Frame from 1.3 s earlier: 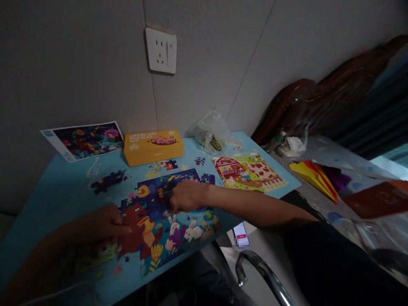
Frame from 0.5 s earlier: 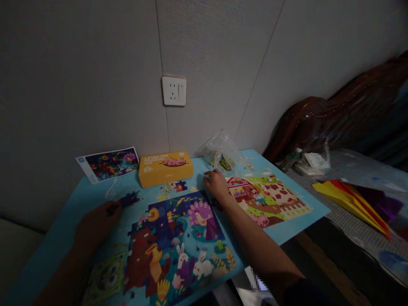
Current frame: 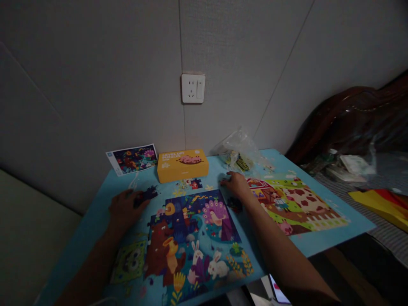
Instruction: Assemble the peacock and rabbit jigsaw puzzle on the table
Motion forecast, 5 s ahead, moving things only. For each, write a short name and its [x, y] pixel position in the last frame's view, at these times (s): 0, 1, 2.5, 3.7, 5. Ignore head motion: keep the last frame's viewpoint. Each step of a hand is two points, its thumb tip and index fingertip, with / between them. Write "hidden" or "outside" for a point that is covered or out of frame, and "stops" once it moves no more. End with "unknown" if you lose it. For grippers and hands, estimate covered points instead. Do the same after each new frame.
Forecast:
dark blue puzzle piece: [143, 196] [145, 182] [173, 204] [172, 212] hidden
blue and purple puzzle piece: [234, 204] [217, 181] [184, 203] [183, 211] hidden
left hand: [146, 200]/[141, 193] [142, 187]/[138, 186] [174, 205]/[173, 204] [173, 212]/[172, 216] [155, 194]/[156, 194]
right hand: [224, 182]/[228, 176] [212, 183]/[214, 182] [186, 206]/[193, 207] [189, 207]/[193, 211] [204, 187]/[203, 189]

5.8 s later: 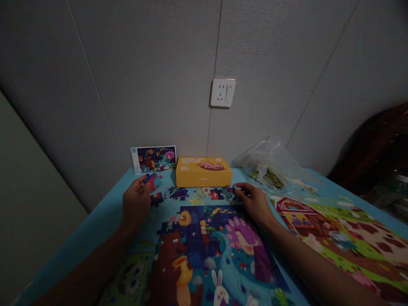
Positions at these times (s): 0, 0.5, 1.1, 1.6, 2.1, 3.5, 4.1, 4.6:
red and blue puzzle piece: [150, 181] [197, 217] hidden hidden hidden hidden hidden hidden
dark patterned puzzle piece: [230, 193] [211, 211] [225, 200] [218, 210] [215, 211] stops
navy puzzle piece: [177, 194] [177, 194] [174, 196] [182, 205] [171, 213] stops
left hand: [152, 183]/[149, 177] [196, 214]/[197, 215] [176, 199]/[176, 194] [179, 199]/[180, 189] [180, 217]/[181, 213] [177, 204]/[174, 208] [173, 216]/[177, 209] [175, 219]/[178, 207]
right hand: [237, 189]/[234, 186] [210, 217]/[205, 205] [232, 201]/[229, 196] [222, 209]/[217, 204] [222, 210]/[218, 210] [222, 211]/[216, 213] stops

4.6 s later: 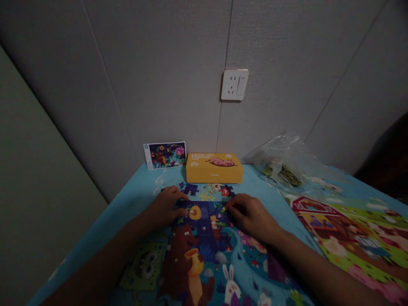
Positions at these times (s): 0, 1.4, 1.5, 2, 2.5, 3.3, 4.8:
partly assembled peacock and rabbit puzzle: [219, 243] [219, 243] [219, 243] [219, 243] [219, 243] [218, 248] [238, 236]
navy puzzle piece: [182, 206] [184, 208] [187, 207] [193, 207] [196, 220] [200, 202] [200, 202]
left hand: [185, 213]/[188, 202] [193, 211]/[191, 207] [199, 215]/[200, 202] [200, 211]/[197, 214] [204, 224]/[208, 226] [187, 191]/[183, 197] [185, 194]/[186, 186]
right hand: [232, 207]/[226, 210] [232, 205]/[237, 201] [228, 206]/[233, 204] [233, 204]/[236, 194] [230, 212]/[233, 204] [208, 281]/[194, 247] [232, 190]/[229, 183]

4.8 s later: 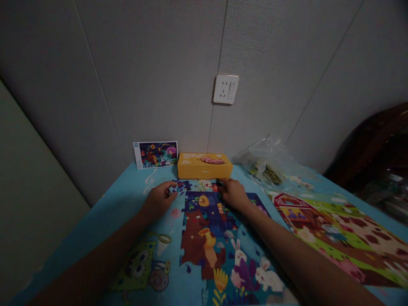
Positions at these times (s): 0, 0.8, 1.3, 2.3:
blue leaf-patterned puzzle piece: [175, 189] [175, 188] [180, 186] [170, 179]
puzzle piece with red-orange figure: [217, 185] [218, 184] [204, 199] [202, 202]
left hand: [176, 193]/[177, 186] [176, 194]/[178, 187] [177, 186]/[175, 186] [169, 179]/[166, 178]
right hand: [222, 189]/[219, 182] [219, 186]/[221, 183] [210, 200]/[209, 196] [209, 199]/[207, 197]

